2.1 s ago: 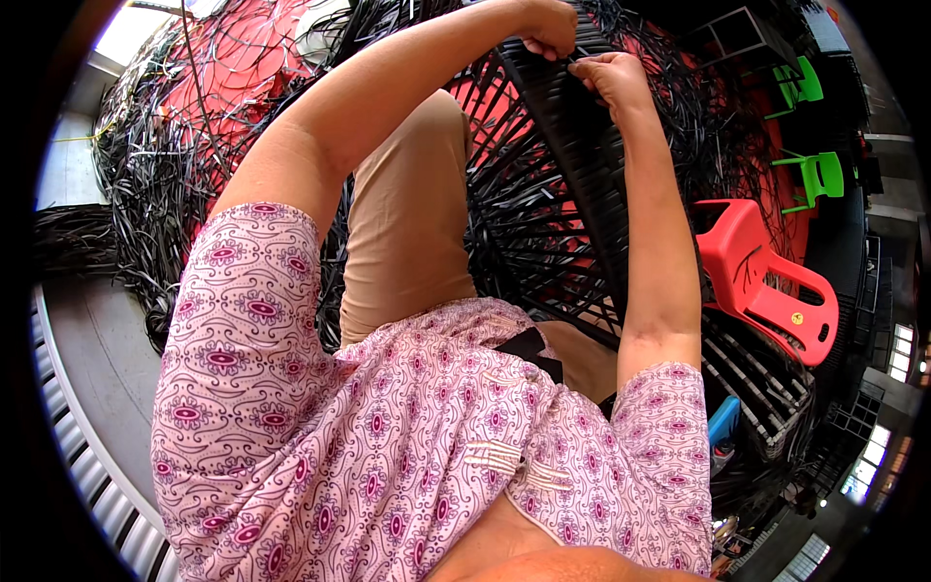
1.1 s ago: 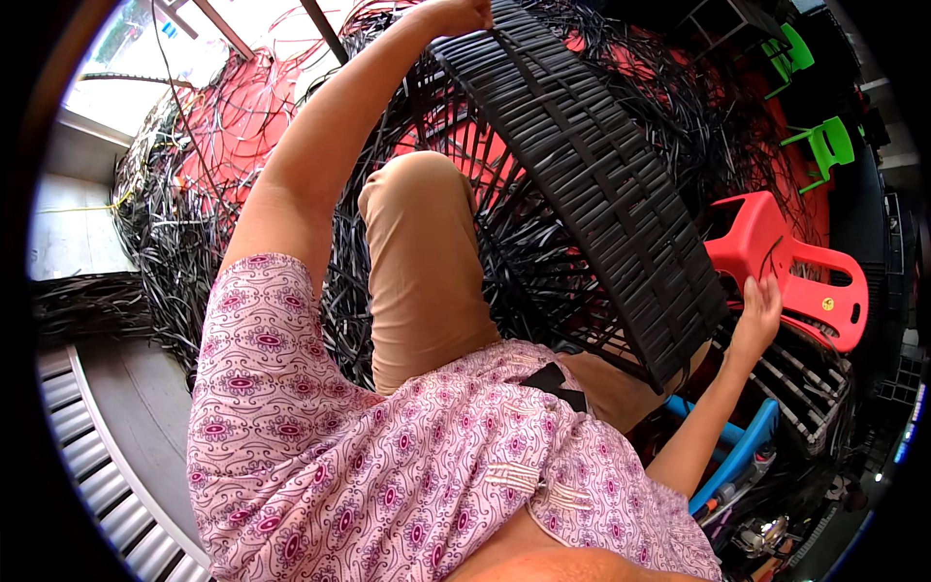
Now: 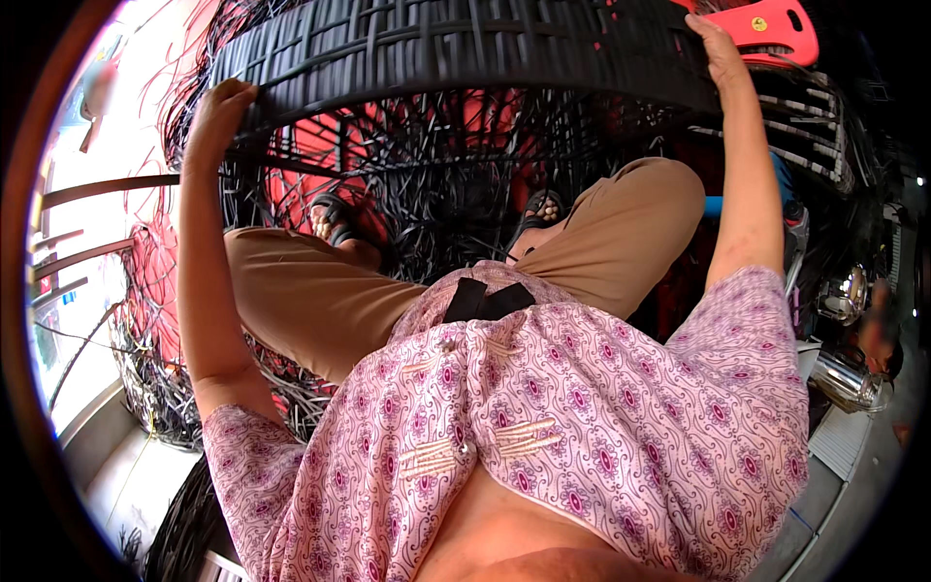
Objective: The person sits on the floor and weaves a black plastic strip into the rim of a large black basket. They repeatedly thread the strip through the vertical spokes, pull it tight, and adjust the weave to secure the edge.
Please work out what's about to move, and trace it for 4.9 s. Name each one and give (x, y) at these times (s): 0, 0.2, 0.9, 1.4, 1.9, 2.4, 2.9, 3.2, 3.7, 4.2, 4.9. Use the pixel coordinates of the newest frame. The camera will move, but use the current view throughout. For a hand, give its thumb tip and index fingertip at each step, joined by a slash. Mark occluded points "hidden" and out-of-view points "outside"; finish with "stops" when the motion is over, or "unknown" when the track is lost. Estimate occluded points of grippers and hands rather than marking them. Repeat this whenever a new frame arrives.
large black woven basket: (458, 80) (473, 80) (476, 123) (477, 141) (482, 165) (479, 220) (489, 186) (493, 171) (487, 138) (490, 141) (487, 146)
black plastic weaving strip: (213, 115) (225, 122) (288, 163) (305, 197) (326, 214) (361, 211) (458, 133) (452, 119) (428, 126) (426, 123) (416, 132)
left hand: (249, 92)/(247, 96) (286, 94)/(279, 96) (311, 171)/(304, 170) (333, 221)/(325, 218) (333, 239)/(328, 233) (343, 224)/(333, 210) (420, 137)/(407, 138) (414, 120)/(391, 120) (405, 132)/(399, 118) (411, 136)/(398, 113) (405, 150)/(394, 138)
right hand: (684, 16)/(679, 11) (688, 24)/(689, 19) (724, 51)/(722, 52) (715, 48)/(730, 48) (350, 252)/(344, 216) (386, 205)/(377, 196) (480, 96)/(461, 101) (474, 105)/(453, 109) (449, 129)/(448, 123) (442, 131)/(442, 121) (428, 128)/(427, 114)

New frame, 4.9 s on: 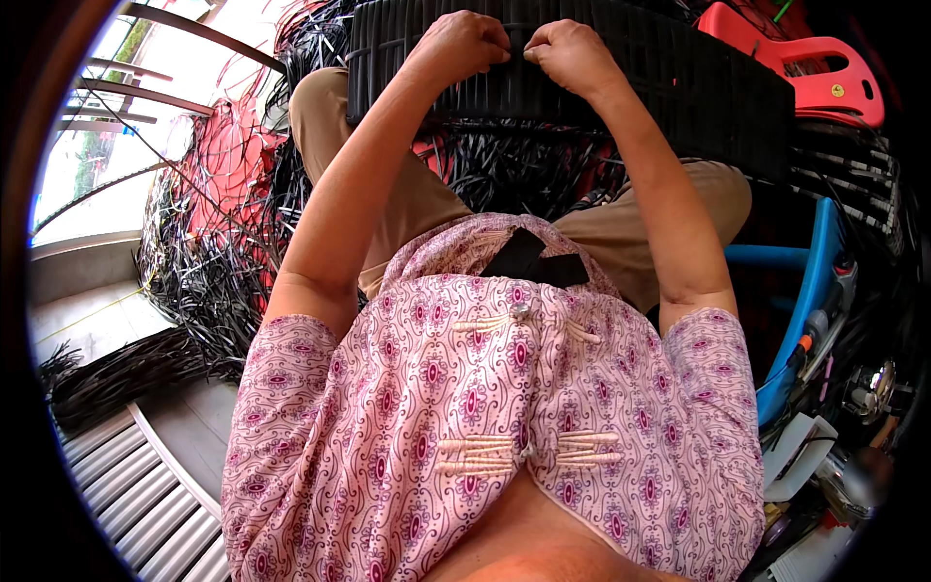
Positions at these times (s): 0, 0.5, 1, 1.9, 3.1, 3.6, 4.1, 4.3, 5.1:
large black woven basket: (575, 84) (564, 88) (567, 90) (569, 96) (537, 82) (555, 84) (562, 85) (557, 85) (532, 72)
black plastic weaving strip: (518, 52) (533, 57) (535, 53) (525, 56) (479, 34) (499, 34) (483, 54) (481, 57) hidden
left hand: (505, 58)/(498, 50) (525, 69)/(504, 56) (525, 68)/(504, 61) (522, 66)/(507, 49) (451, 23)/(451, 33) (482, 60)/(461, 62) (471, 58)/(464, 58) (474, 59)/(463, 62) (368, 39)/(368, 44)
right hand: (529, 53)/(531, 46) (548, 61)/(532, 55) (549, 58)/(535, 52) (534, 57)/(525, 54) (495, 23)/(487, 29) (514, 32)/(502, 31) (499, 55)/(504, 55) (491, 56)/(497, 50) (425, 33)/(425, 16)

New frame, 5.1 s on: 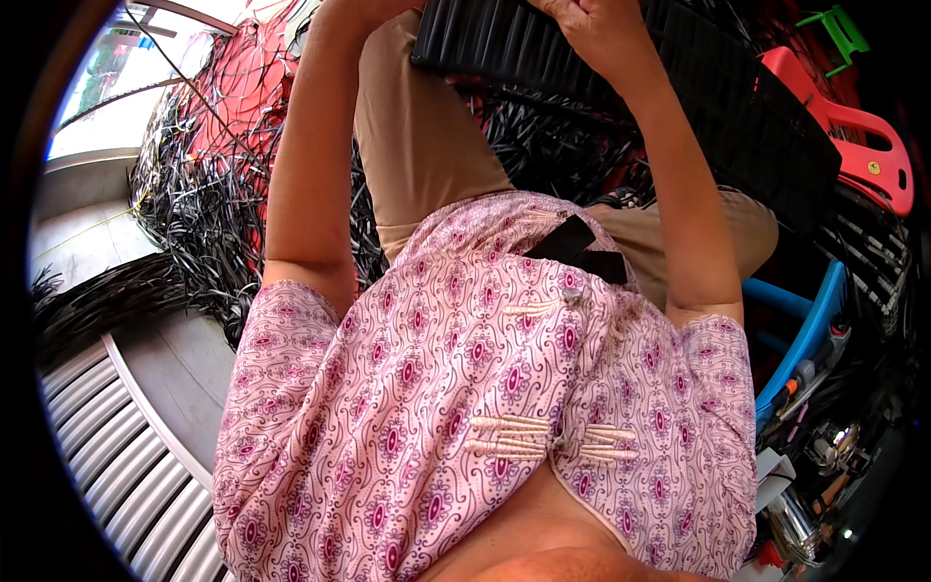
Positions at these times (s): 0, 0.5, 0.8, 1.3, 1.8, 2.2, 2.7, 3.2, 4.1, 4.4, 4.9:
large black woven basket: (633, 70) (615, 67) (616, 70) (618, 76) (626, 75) (631, 73) (631, 67) (637, 69) (627, 73) (619, 51) (626, 65)
black plastic weaving strip: hidden hidden outside (545, 0) (563, 42) (565, 44) (564, 38) (539, 7) (509, 31) outside outside
left hand: outside outside (510, 12)/(499, 20) (513, 22)/(498, 18) (519, 99)/(515, 83) (520, 95)/(519, 87) (512, 77)/(509, 76) (521, 31)/(503, 25) (489, 22)/(483, 22) outside (483, 14)/(465, 10)
right hand: outside outside outside outside/(564, 3) (615, 11)/(600, 7) (615, 12)/(601, 9) (605, 10)/(589, 4) (561, 10)/(548, 11) (519, 29)/(526, 17) outside outside

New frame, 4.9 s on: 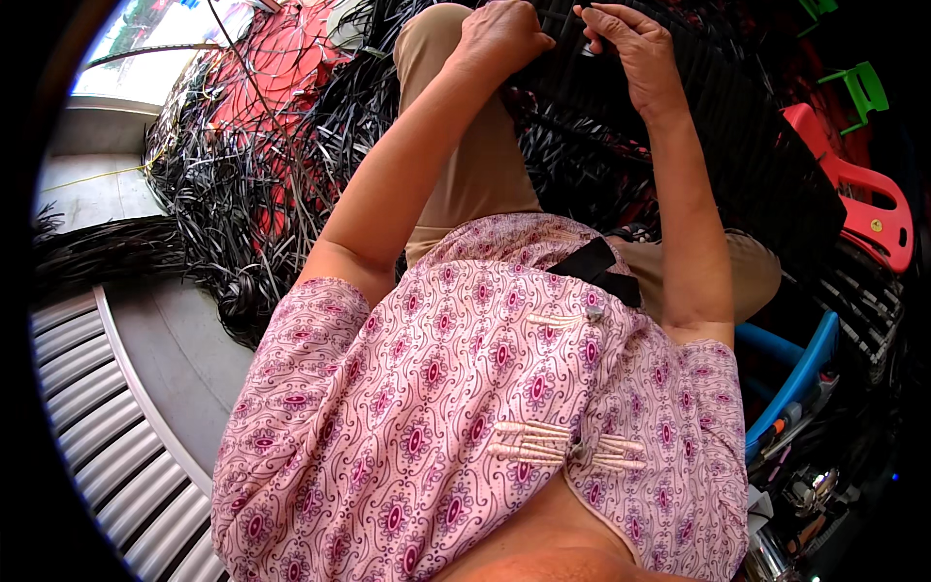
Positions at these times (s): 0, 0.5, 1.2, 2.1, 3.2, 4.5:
large black woven basket: (669, 109) (676, 109) (671, 107) (664, 89) (671, 94) (675, 102)
black plastic weaving strip: (567, 20) (556, 26) (548, 42) (533, 5) (534, 18) (514, 22)
left hand: (544, 37)/(527, 30) (537, 38)/(528, 35) (536, 42)/(526, 37) (513, 18)/(498, 14) (520, 27)/(495, 19) (501, 24)/(495, 15)
right hand: (592, 12)/(582, 15) (573, 33)/(570, 26) (563, 47)/(559, 39) outside (544, 24)/(547, 13) (522, 38)/(519, 31)

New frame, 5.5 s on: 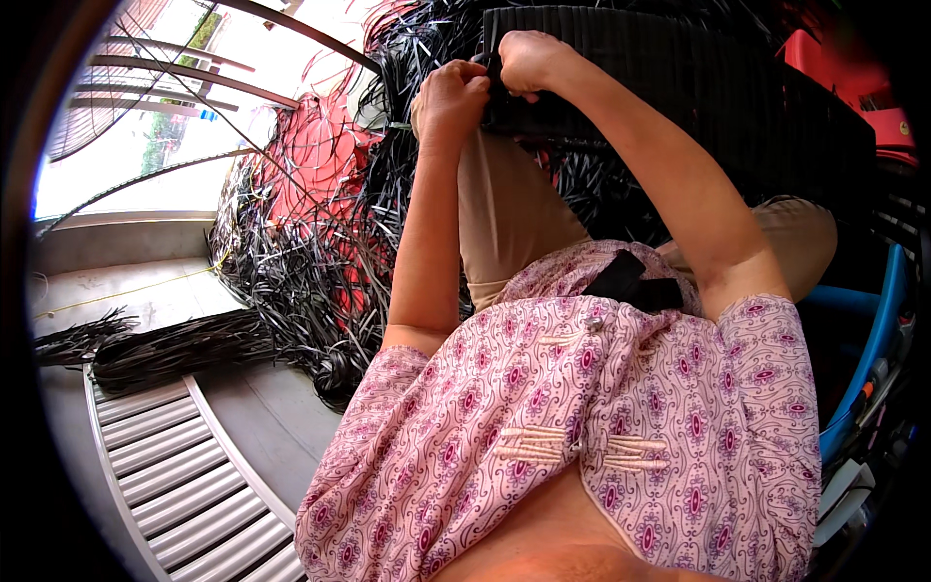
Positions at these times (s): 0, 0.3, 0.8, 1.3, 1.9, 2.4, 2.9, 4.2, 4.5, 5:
large black woven basket: (672, 105) (672, 106) (674, 106) (672, 103) (671, 92) (703, 86) (680, 40) (676, 45) (682, 44) (718, 52)
black plastic weaving strip: (487, 64) (489, 67) (481, 65) (459, 83) (463, 82) (451, 55) (457, 30) (458, 45) (450, 50) (430, 55)
left hand: (481, 78)/(481, 71) (474, 92)/(477, 69) (471, 78)/(467, 76) (428, 82)/(427, 76) (441, 72)/(439, 71) (415, 58)/(415, 56) (426, 34)/(426, 32) (435, 52)/(423, 52) (421, 58)/(413, 56) (407, 69)/(405, 66)
right hand: (525, 92)/(519, 83) (512, 91)/(514, 87) (497, 76)/(504, 69) (575, 124)/(591, 85) (562, 132)/(577, 75) (559, 102)/(572, 68) (553, 50)/(573, 29) (671, 57)/(676, 36) (712, 72)/(722, 34) (765, 95)/(784, 55)

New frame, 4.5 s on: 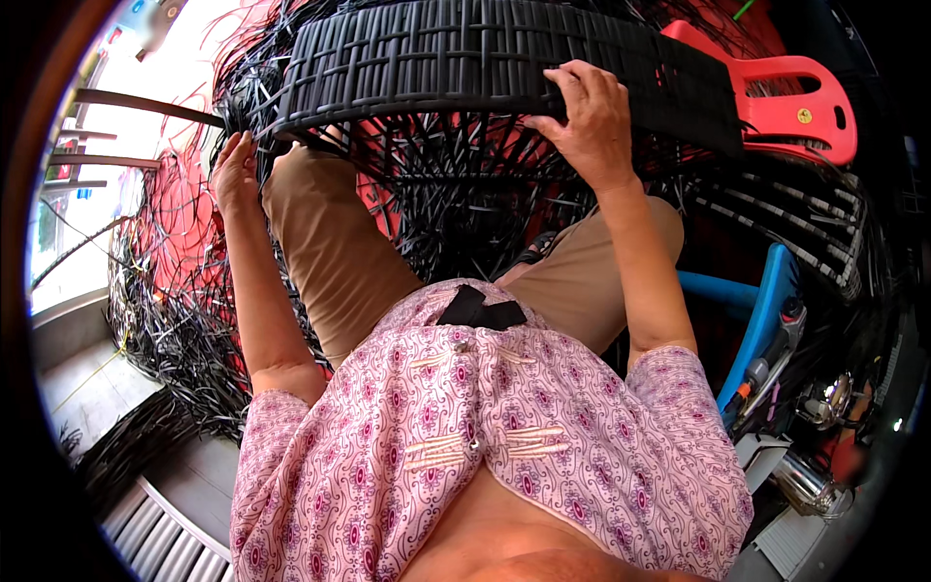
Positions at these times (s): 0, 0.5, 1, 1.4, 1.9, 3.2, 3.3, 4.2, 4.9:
large black woven basket: (498, 95) (545, 94) (550, 93) (533, 99) (522, 97) (516, 97) (504, 97) (489, 88) (499, 87)
black plastic weaving strip: (265, 131) (254, 128) (248, 125) (244, 128) (258, 125) (266, 123) stops
left hand: (245, 136)/(239, 132) (238, 141)/(237, 134) (234, 140)/(235, 137) (233, 144)/(232, 139) (227, 122)/(211, 126) (644, 143)/(654, 110) (638, 134)/(644, 122) (354, 120)/(337, 91) (394, 74)/(362, 49)
right hand: (537, 119)/(550, 74) (605, 131)/(637, 84) (643, 148)/(677, 107) (683, 149)/(710, 133) (669, 147)/(687, 120) (710, 151)/(720, 138) (708, 149)/(718, 134) (707, 151)/(721, 138) (680, 112)/(692, 102)

